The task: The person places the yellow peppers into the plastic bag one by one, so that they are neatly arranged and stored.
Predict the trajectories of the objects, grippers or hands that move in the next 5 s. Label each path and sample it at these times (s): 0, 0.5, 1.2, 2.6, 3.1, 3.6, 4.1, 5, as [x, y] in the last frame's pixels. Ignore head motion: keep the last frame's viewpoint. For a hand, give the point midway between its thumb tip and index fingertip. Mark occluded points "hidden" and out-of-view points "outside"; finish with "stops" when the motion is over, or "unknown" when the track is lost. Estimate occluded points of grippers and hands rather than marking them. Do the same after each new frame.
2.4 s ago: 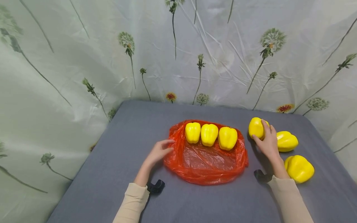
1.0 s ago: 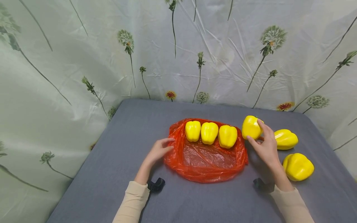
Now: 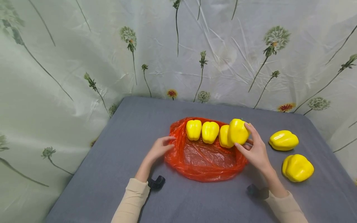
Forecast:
yellow bell pepper: [238, 131] [227, 137] [201, 150] [192, 152] stops
right hand: [240, 134] [227, 141] [200, 152] [193, 155] [193, 155] [201, 150] [210, 147] [240, 144]

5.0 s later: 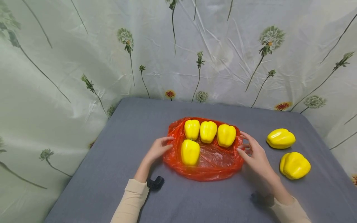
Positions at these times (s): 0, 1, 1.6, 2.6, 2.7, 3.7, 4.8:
yellow bell pepper: [295, 165] [295, 165] [295, 165] [293, 164] [291, 163] [285, 161] [268, 152]
right hand: [238, 142] [298, 149] [322, 158] [304, 162] [301, 160] [290, 157] [274, 152]

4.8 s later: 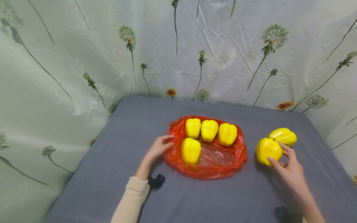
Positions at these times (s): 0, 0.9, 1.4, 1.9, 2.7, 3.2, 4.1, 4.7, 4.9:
yellow bell pepper: [269, 152] [247, 148] [239, 148] [223, 151] [212, 154] stops
right hand: [275, 151] [252, 147] [242, 147] [225, 150] [213, 152] [212, 154] [213, 153] [226, 151] [233, 150]

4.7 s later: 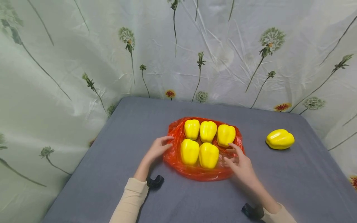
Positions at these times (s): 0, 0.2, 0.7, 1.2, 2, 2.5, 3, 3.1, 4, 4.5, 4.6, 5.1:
yellow bell pepper: [280, 139] [280, 139] [280, 139] [280, 139] [280, 139] [280, 139] [278, 137] [278, 136] [272, 135] [270, 133] [268, 133] [253, 135]
right hand: [225, 152] [232, 151] [249, 144] [267, 139] [292, 141] [292, 141] [286, 137] [286, 136] [278, 135] [276, 133] [274, 132] [259, 135]

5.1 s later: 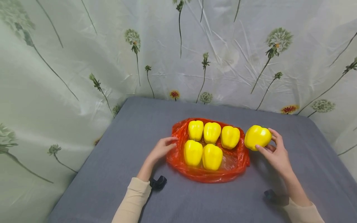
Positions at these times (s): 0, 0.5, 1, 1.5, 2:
yellow bell pepper: [258, 138] [248, 144] [237, 153] [233, 159] [232, 162]
right hand: [263, 138] [253, 144] [241, 151] [236, 158] [234, 160]

